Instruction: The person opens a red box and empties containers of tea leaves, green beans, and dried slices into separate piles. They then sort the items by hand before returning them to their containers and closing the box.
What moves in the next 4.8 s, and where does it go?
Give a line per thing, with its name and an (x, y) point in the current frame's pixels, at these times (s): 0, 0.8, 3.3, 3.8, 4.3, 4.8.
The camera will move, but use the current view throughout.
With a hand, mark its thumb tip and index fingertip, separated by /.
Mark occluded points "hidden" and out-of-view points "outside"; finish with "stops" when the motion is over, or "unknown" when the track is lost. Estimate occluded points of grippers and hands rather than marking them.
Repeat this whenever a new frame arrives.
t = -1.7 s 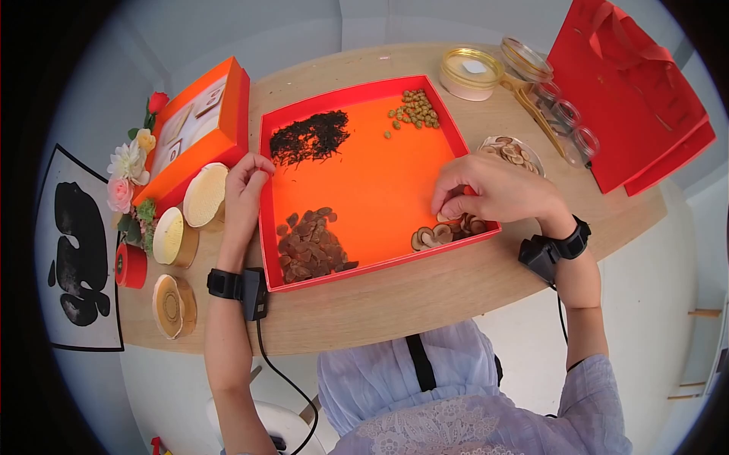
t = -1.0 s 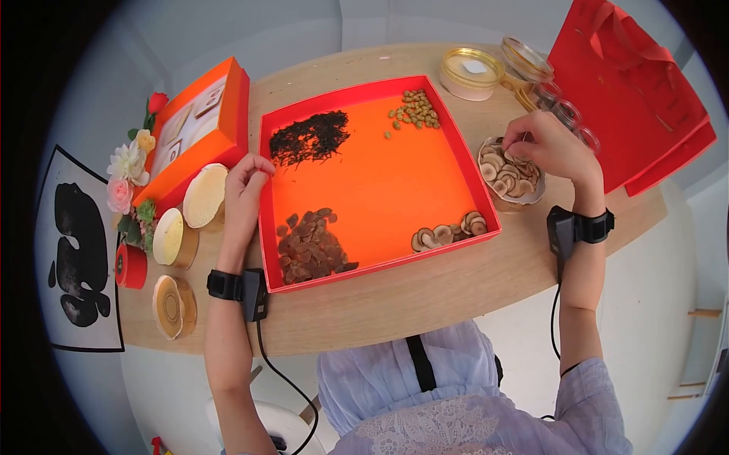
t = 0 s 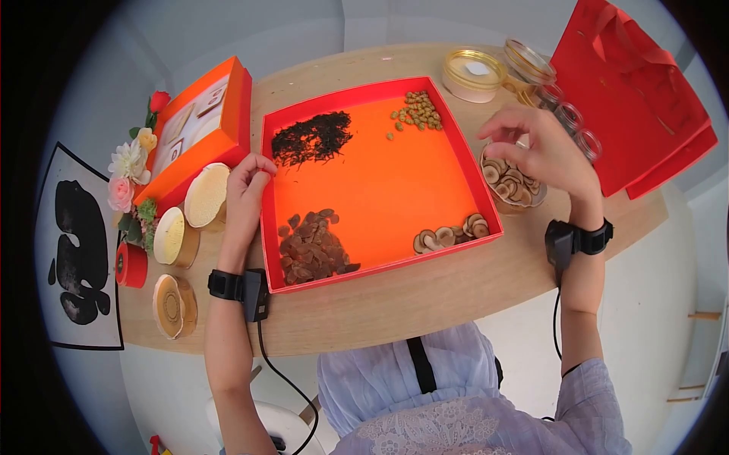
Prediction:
right hand: (491, 158)/(486, 145) (465, 233)/(450, 240) (452, 234)/(467, 219) (448, 239)/(463, 231) (449, 240)/(462, 231) (454, 236)/(465, 232)

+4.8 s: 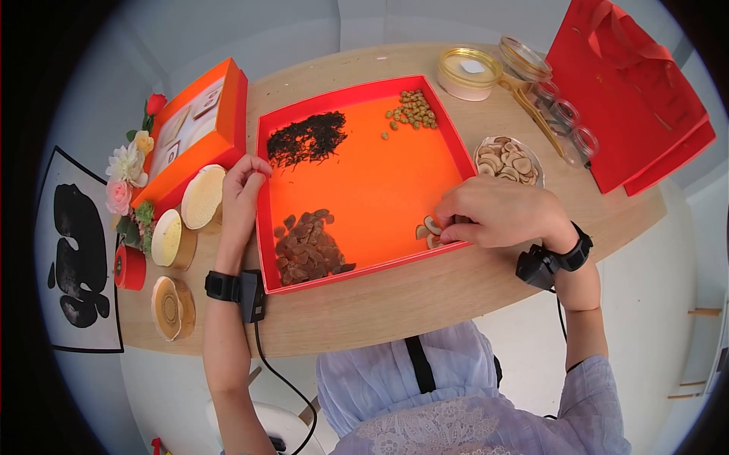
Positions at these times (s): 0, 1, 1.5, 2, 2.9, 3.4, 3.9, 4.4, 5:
pinch of dried slices: hidden (460, 223) (453, 211) (486, 144) (501, 143) hidden hidden hidden hidden
handful of dried slices: hidden hidden (434, 232) (434, 232) (434, 232) (434, 232) (431, 232) (423, 232) (420, 238)
right hand: (450, 234)/(461, 230) (466, 227)/(457, 228) (463, 211)/(453, 214) (486, 146)/(476, 142) (509, 142)/(499, 135) (443, 200)/(457, 198) (442, 230)/(462, 230) (431, 234)/(445, 224) (424, 236)/(437, 226)

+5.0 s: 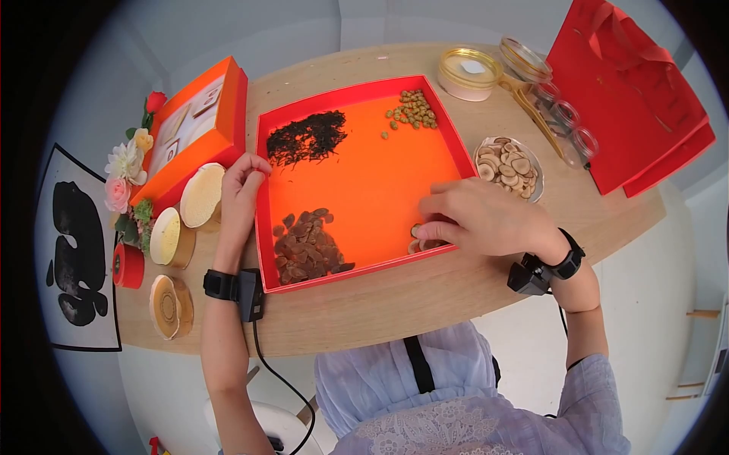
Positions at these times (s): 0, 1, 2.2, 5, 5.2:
handful of dried slices: (419, 238) (451, 231) (453, 232) (452, 211) (444, 211)
right hand: (423, 236)/(436, 226) (425, 253)/(440, 246) (426, 255)/(455, 240) (448, 229)/(438, 220) (440, 228)/(429, 219)

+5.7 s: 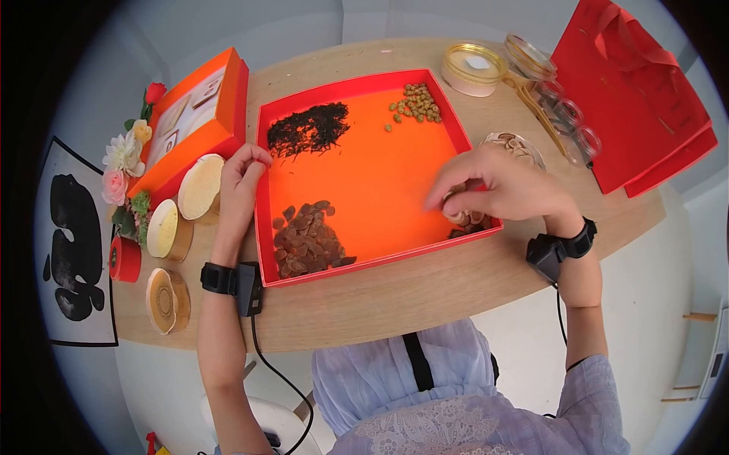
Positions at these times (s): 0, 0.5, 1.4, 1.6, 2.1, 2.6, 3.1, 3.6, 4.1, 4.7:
handful of dried slices: (459, 205) (501, 170) (505, 164) (506, 163) (508, 164) (513, 159) (506, 167) hidden hidden hidden
bunch of brown dried slices: hidden (471, 220) (471, 220) (471, 220) (471, 220) (471, 220) (471, 220) (471, 220) (460, 230) (462, 227)
right hand: (451, 211)/(438, 204) (492, 186)/(477, 179) (496, 182)/(494, 177) (498, 183)/(496, 178) (500, 179)/(498, 175) (505, 172)/(500, 166) (504, 164)/(495, 158) (461, 212)/(467, 200) (443, 253)/(474, 232) (438, 251)/(470, 229)

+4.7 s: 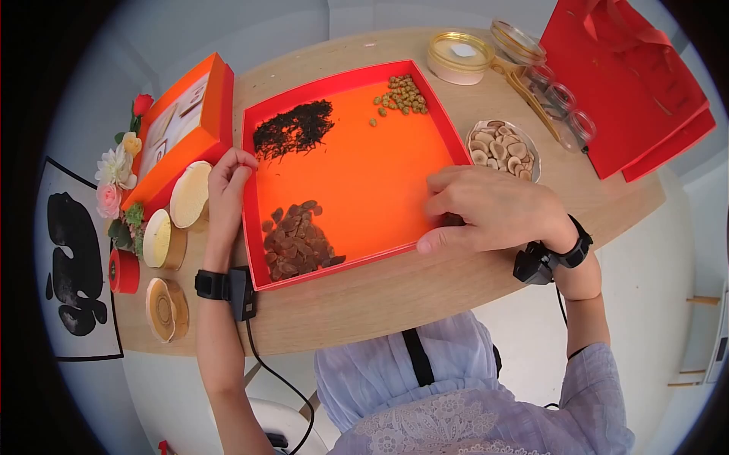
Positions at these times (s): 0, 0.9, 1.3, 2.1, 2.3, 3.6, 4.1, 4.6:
bunch of brown dried slices: (451, 220) hidden hidden hidden hidden (451, 174) (490, 143) hidden
right hand: (426, 246)/(460, 222) (420, 237)/(472, 220) (420, 235)/(472, 218) (425, 234)/(474, 224) (430, 228)/(469, 222) (447, 180)/(433, 175) (497, 141)/(486, 134) (462, 187)/(465, 188)

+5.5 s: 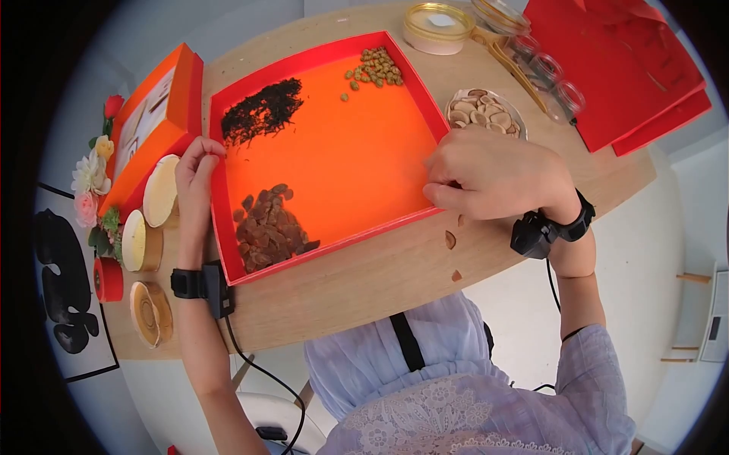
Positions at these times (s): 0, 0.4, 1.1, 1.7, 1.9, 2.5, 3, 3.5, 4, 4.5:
pale oval dried slice: (434, 192) (448, 191) (486, 114) hidden hidden hidden hidden hidden hidden hidden
dark-rimmed dried slice: (453, 191) (453, 191) (453, 191) (453, 191) (453, 191) (453, 191) (453, 191) (428, 195) (411, 190) (406, 192)
right hand: (440, 189)/(467, 189) (446, 198)/(458, 197) (493, 109)/(489, 107) (437, 180)/(451, 182) (435, 186)/(447, 187) (443, 170)/(445, 169) (446, 147)/(433, 143) (438, 177)/(432, 173) (437, 174)/(418, 170) (429, 190)/(419, 184)

